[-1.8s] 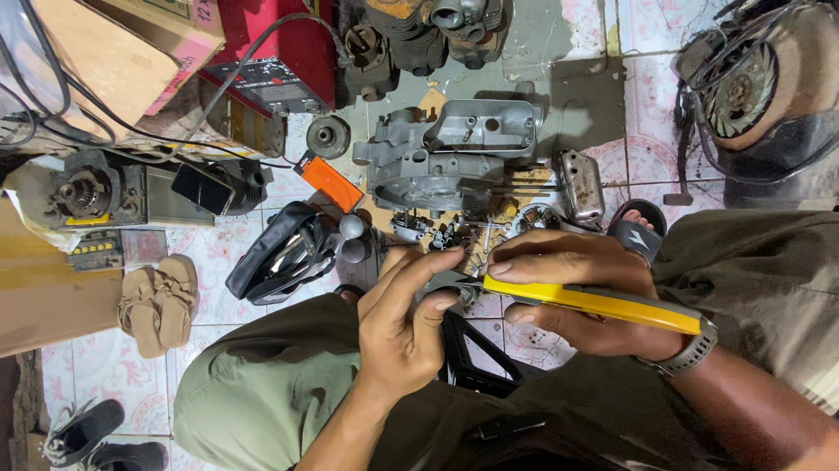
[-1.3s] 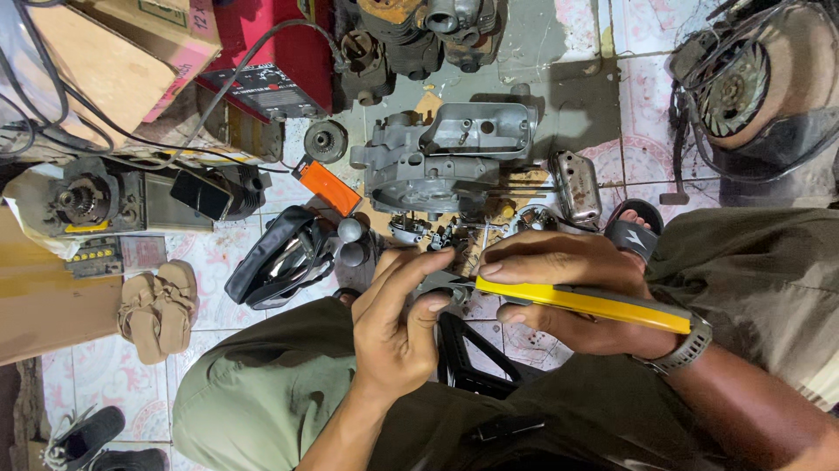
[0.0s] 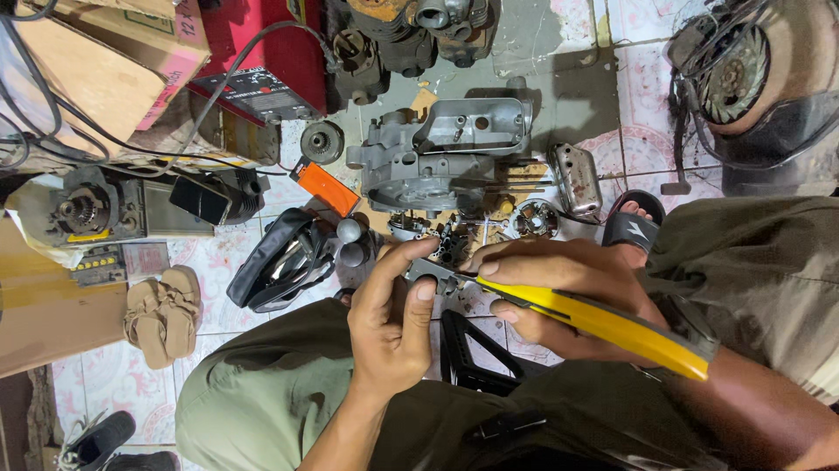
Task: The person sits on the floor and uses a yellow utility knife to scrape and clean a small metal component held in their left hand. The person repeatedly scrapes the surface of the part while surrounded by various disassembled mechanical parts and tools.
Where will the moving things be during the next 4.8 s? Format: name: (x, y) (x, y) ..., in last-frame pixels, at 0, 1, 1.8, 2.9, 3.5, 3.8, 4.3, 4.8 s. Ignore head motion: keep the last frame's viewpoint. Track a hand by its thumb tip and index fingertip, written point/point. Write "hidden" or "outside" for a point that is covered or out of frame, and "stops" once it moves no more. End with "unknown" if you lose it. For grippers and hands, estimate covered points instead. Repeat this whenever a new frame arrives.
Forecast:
yellow utility knife: (596, 321) (591, 329) (598, 326) (601, 322) (601, 323) (600, 319) (614, 305) (604, 305)
small grey metal part: (434, 272) (437, 271) (438, 268) (443, 266) (445, 267) (445, 266) (452, 269) (453, 266)
left hand: (425, 283)/(429, 247) (429, 280)/(428, 244) (432, 277)/(432, 242) (437, 276)/(439, 240) (438, 276)/(439, 239) (439, 274)/(443, 238) (445, 270)/(462, 239) (444, 266)/(462, 235)

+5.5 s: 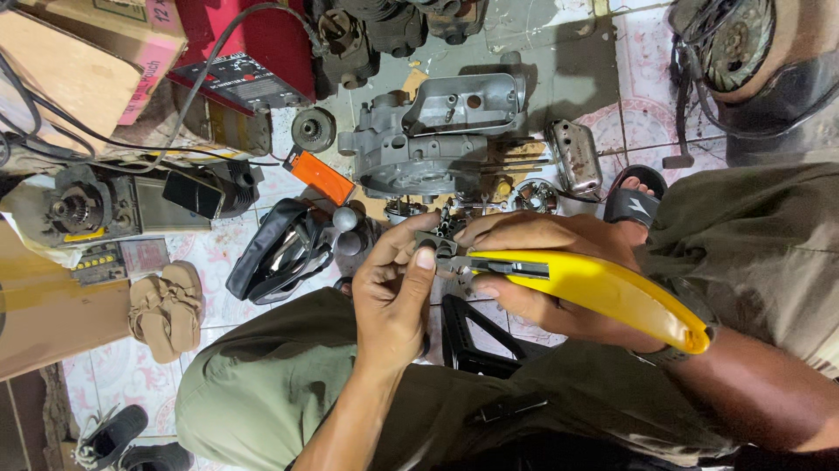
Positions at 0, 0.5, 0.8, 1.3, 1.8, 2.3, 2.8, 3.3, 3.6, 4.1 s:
yellow utility knife: (587, 285) (590, 284) (592, 284) (612, 280) (571, 336) (539, 349) (539, 349) (534, 354) stops
left hand: (429, 252)/(433, 221) (432, 254)/(433, 223) (431, 255)/(432, 224) (420, 257)/(433, 219) (421, 258)/(422, 236) (425, 258)/(424, 241) stops
right hand: (483, 291)/(478, 248) (482, 287)/(477, 254) (485, 285)/(470, 253) (506, 283)/(493, 238) (475, 303)/(477, 263) (467, 314)/(467, 272) (471, 313)/(468, 274) (463, 309)/(468, 275) (466, 315)/(467, 277) (463, 317)/(466, 279)

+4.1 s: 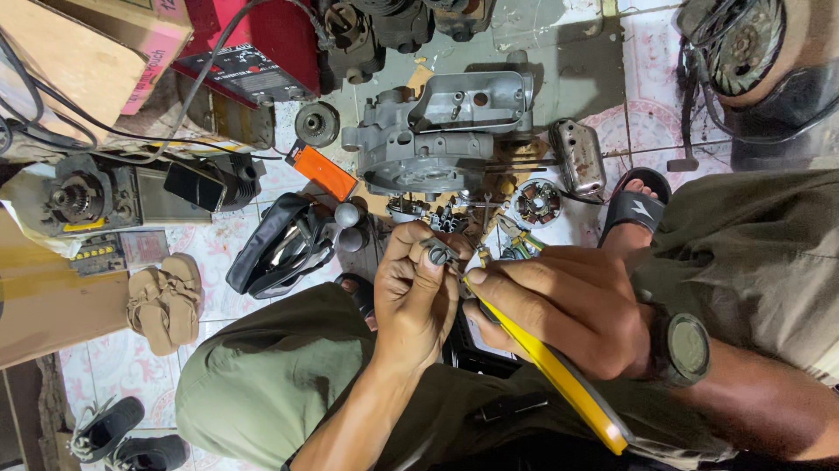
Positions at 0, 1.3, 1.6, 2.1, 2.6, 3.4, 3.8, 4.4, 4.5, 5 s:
yellow utility knife: (545, 360) (550, 350) (555, 350) (557, 355) (557, 351) (576, 353) (569, 352) (558, 355) (561, 352) (585, 351)
left hand: (436, 256)/(433, 242) (435, 260)/(430, 246) (440, 258)/(445, 241) (439, 260)/(444, 247) (438, 261)/(441, 245) (438, 258)/(442, 245) (440, 262)/(445, 245) (437, 263)/(443, 245) (438, 261)/(444, 243) (442, 266)/(449, 251)
right hand: (471, 315)/(476, 277) (478, 309)/(480, 270) (483, 306)/(484, 272) (480, 310)/(482, 272) (481, 308)/(483, 271) (482, 308)/(488, 276) (486, 306)/(487, 273) (478, 315)/(478, 275) (480, 313)/(482, 275) (486, 315)/(489, 277)

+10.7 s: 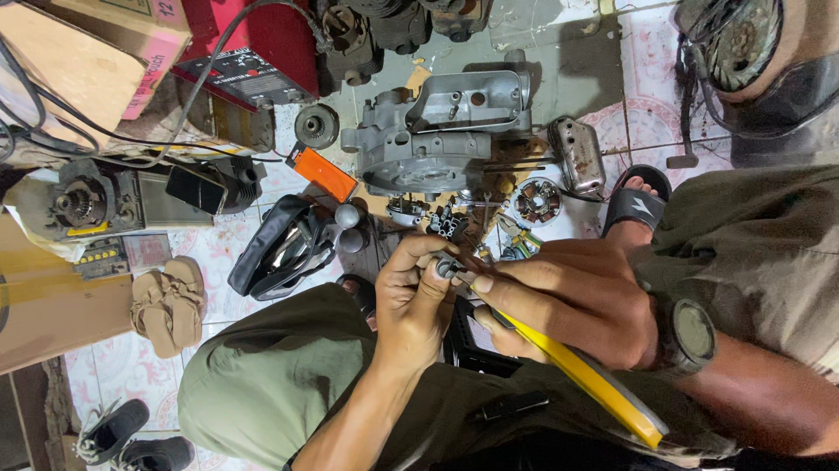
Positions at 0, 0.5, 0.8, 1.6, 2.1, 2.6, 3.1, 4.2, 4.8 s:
yellow utility knife: (566, 360) (566, 360) (563, 361) (563, 360) (565, 365) (566, 362) (563, 364) (597, 355) (607, 330)
right hand: (484, 327)/(480, 285) (485, 330)/(479, 284) (479, 326)/(474, 286) (481, 327)/(476, 288) (479, 331)/(479, 290) (485, 328)/(482, 289) (481, 328)/(478, 289) (500, 324)/(501, 278) (501, 307)/(504, 262)

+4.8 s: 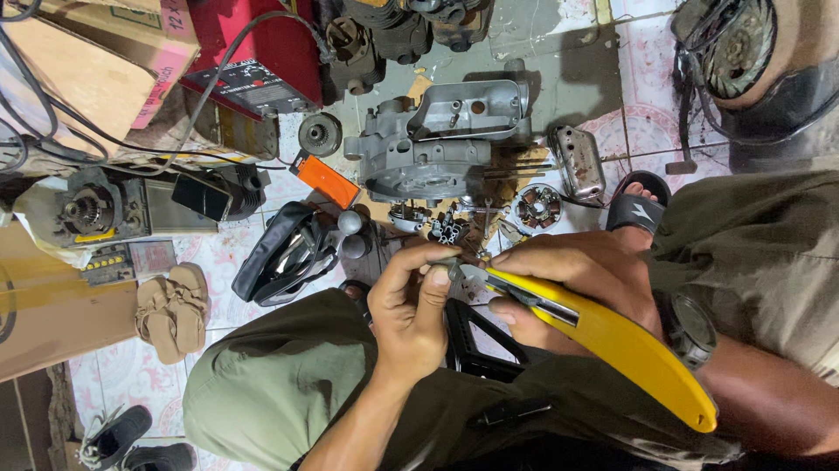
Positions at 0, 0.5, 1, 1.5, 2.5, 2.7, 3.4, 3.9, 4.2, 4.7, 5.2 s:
yellow utility knife: (603, 331) (613, 315) (613, 308) (608, 317) (592, 325) (593, 327) (585, 330) (589, 333) (586, 334) (587, 333) (592, 329)
right hand: (500, 309)/(503, 265) (504, 301)/(510, 261) (503, 299)/(510, 260) (502, 301)/(500, 259) (494, 301)/(484, 265) (489, 299)/(485, 268) (488, 311)/(479, 279) (499, 313)/(480, 283) (493, 316)/(480, 289) (493, 311)/(484, 284) (498, 309)/(488, 275)

